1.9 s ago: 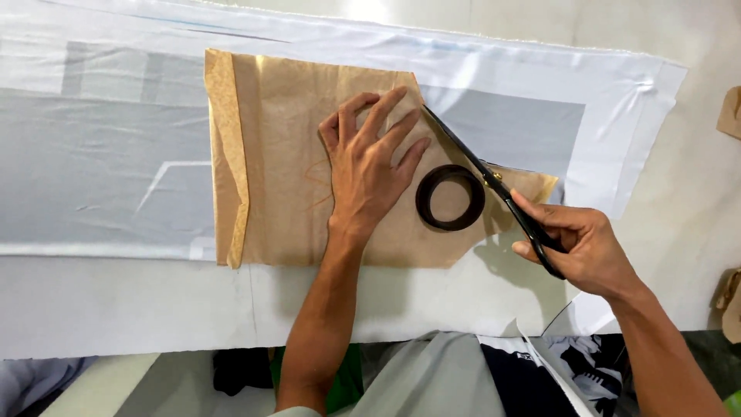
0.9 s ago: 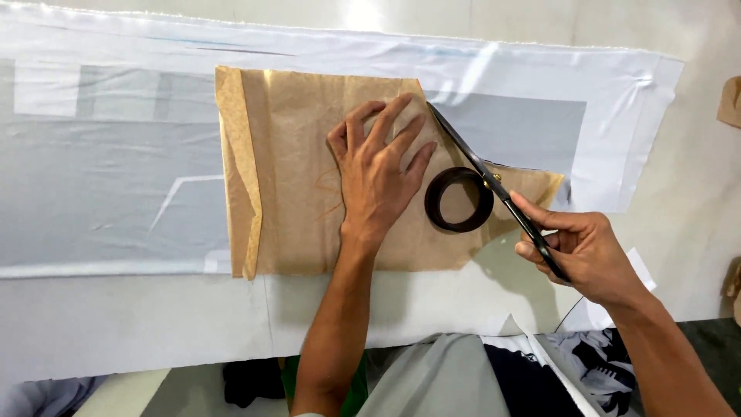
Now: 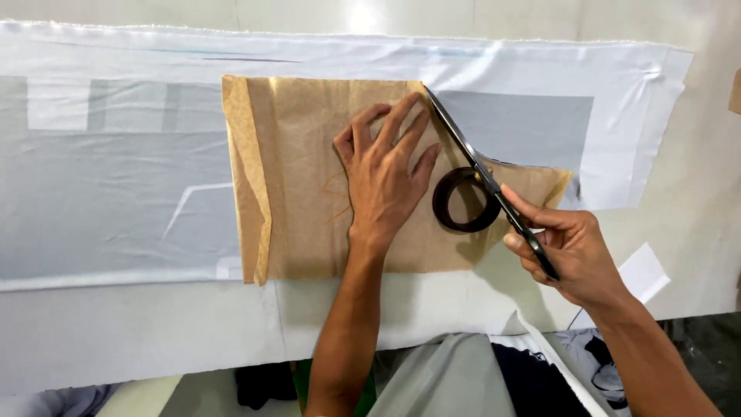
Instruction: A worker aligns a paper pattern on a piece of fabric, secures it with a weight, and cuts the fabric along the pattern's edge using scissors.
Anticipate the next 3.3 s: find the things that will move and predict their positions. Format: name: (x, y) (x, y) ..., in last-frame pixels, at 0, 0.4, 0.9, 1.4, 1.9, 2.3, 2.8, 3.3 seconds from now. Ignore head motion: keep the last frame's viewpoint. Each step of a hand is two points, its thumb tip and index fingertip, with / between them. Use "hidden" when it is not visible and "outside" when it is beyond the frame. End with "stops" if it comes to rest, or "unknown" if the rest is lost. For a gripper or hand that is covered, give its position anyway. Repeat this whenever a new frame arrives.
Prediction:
black tailor's scissors: (485, 176) (480, 175) (475, 169) (470, 154) (464, 139) (461, 127) (519, 95) (665, 239)
white and gray fabric offcut: (571, 117) (571, 117) (571, 117) (571, 117) (571, 117) (571, 117) (571, 117) (609, 115)
left hand: (434, 143)/(430, 112) (431, 143)/(424, 96) (431, 141)/(424, 94) (433, 145)/(423, 96) (434, 145)/(423, 104) (434, 146)/(424, 105) (433, 147)/(423, 115) (543, 119)/(529, 29)
right hand: (509, 243)/(504, 191) (500, 240)/(496, 189) (485, 235)/(487, 183) (483, 226)/(486, 179) (478, 209)/(483, 161) (477, 193)/(481, 147) (514, 164)/(533, 114) (630, 291)/(666, 254)

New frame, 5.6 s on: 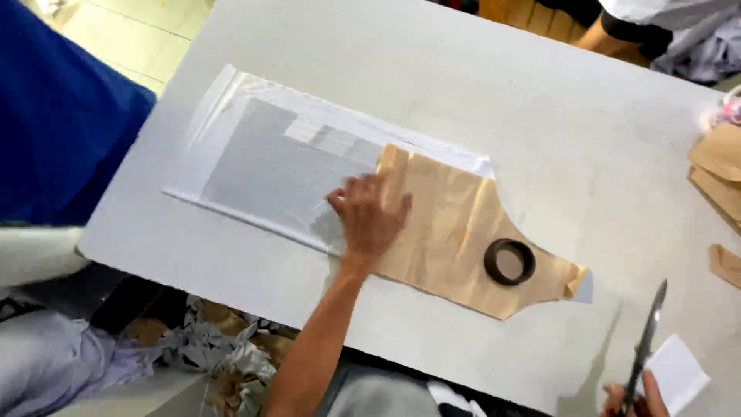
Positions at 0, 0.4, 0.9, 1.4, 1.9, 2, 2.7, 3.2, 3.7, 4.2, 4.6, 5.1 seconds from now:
black tailor's scissors: (643, 351) (641, 301) (589, 250) (561, 226) (550, 215) (549, 212) (542, 211) (529, 206) (518, 201) (507, 196) (493, 193) (479, 186)
brown paper pattern: (459, 232) (462, 237) (474, 276) (499, 274) stops
left hand: (408, 194)/(388, 172) (394, 191)/(403, 180) (434, 294)/(446, 298) (431, 365)/(428, 367) (302, 295)/(296, 296) (303, 293)/(296, 295) stops
right hand: (616, 384)/(646, 357) (627, 349)/(649, 323) (621, 295)/(609, 262) (614, 251)/(579, 231) (602, 236)/(567, 215) (599, 234)/(565, 214) (591, 236)/(562, 213) (576, 233)/(547, 208) (565, 228)/(538, 203) (550, 221)/(525, 198) (535, 218)/(512, 196) (518, 211)/(494, 189)

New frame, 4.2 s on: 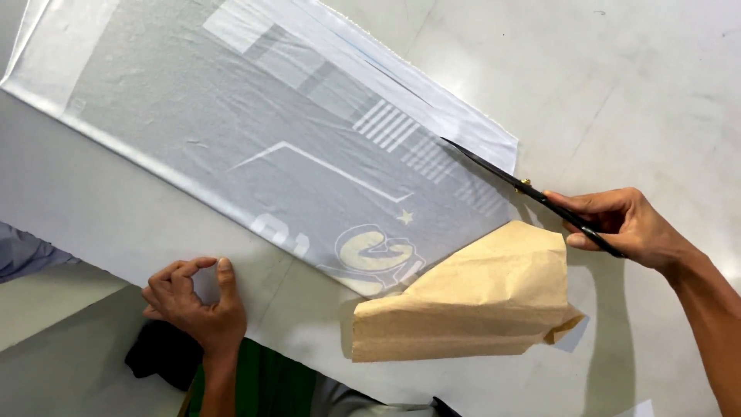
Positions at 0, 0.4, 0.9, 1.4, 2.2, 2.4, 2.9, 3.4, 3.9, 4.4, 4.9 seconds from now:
black tailor's scissors: (523, 188) (507, 178) (491, 165) (474, 151) (443, 134) (440, 130) (423, 118) (400, 103) (374, 89) (351, 73) (323, 50)
right hand: (568, 241)/(547, 197) (550, 231)/(530, 189) (531, 218)/(511, 176) (516, 206)/(496, 162) (481, 187)/(466, 144) (479, 181)/(463, 140) (460, 170)/(445, 129) (437, 157)/(423, 117) (411, 142)/(397, 101) (386, 125)/(376, 86) (358, 103)/(348, 64)

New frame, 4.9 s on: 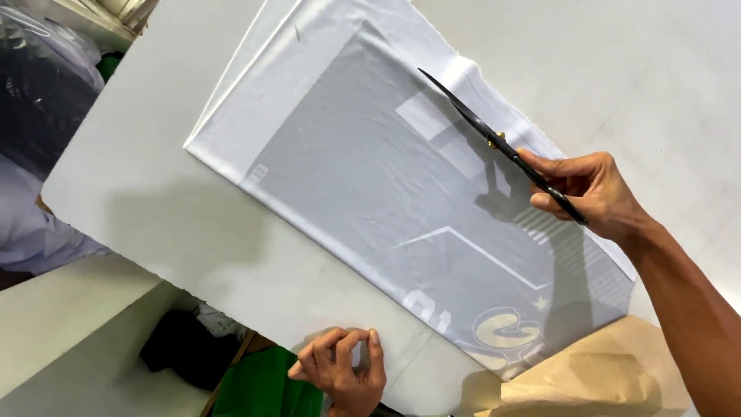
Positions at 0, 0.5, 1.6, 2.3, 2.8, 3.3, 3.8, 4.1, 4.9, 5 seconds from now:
black tailor's scissors: (497, 140) (481, 119) (450, 91) (496, 128) (547, 379) (508, 354) (362, 335) (238, 332) (204, 312) (198, 293)
left hand: (370, 329)/(364, 336) (370, 328)/(366, 337) (363, 328)/(358, 345) (369, 342)/(362, 351) (371, 351)/(365, 362) (289, 312)/(280, 326) (228, 133)/(232, 36) (235, 151)/(271, 27) (217, 168)/(275, 43) (216, 167)/(275, 46)
right hand: (534, 202)/(519, 157) (519, 180)/(502, 135) (488, 153)/(472, 106) (526, 199)/(521, 146) outside/(520, 366) (469, 392)/(486, 345) (317, 353)/(345, 326) (246, 340)/(208, 342) (133, 368)/(201, 334) (123, 358)/(195, 317)

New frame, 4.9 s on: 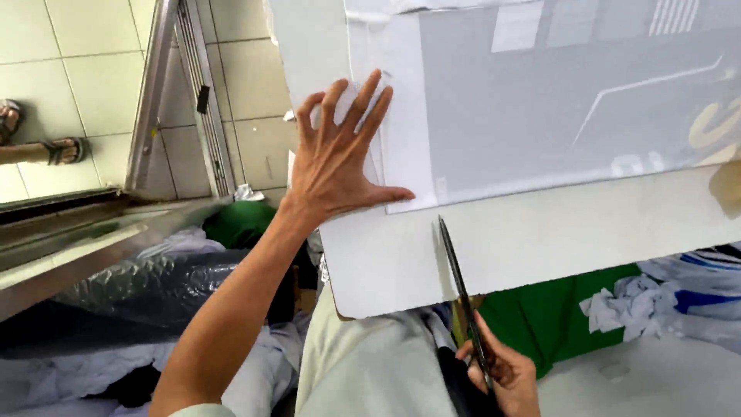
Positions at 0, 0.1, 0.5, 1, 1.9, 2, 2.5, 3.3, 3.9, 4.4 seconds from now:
black tailor's scissors: (465, 303) (458, 293) (450, 265) (451, 262) (443, 218) (445, 219) (438, 190) (440, 145) (436, 123) (433, 116)
right hand: (468, 366)/(478, 318) (468, 359)/(469, 309) (456, 327)/(456, 279) (460, 324)/(457, 277) (444, 278)/(452, 237) (450, 276)/(451, 235) (445, 247)/(446, 209) (452, 199)/(446, 169) (446, 176)/(445, 148) (438, 179)/(444, 138)

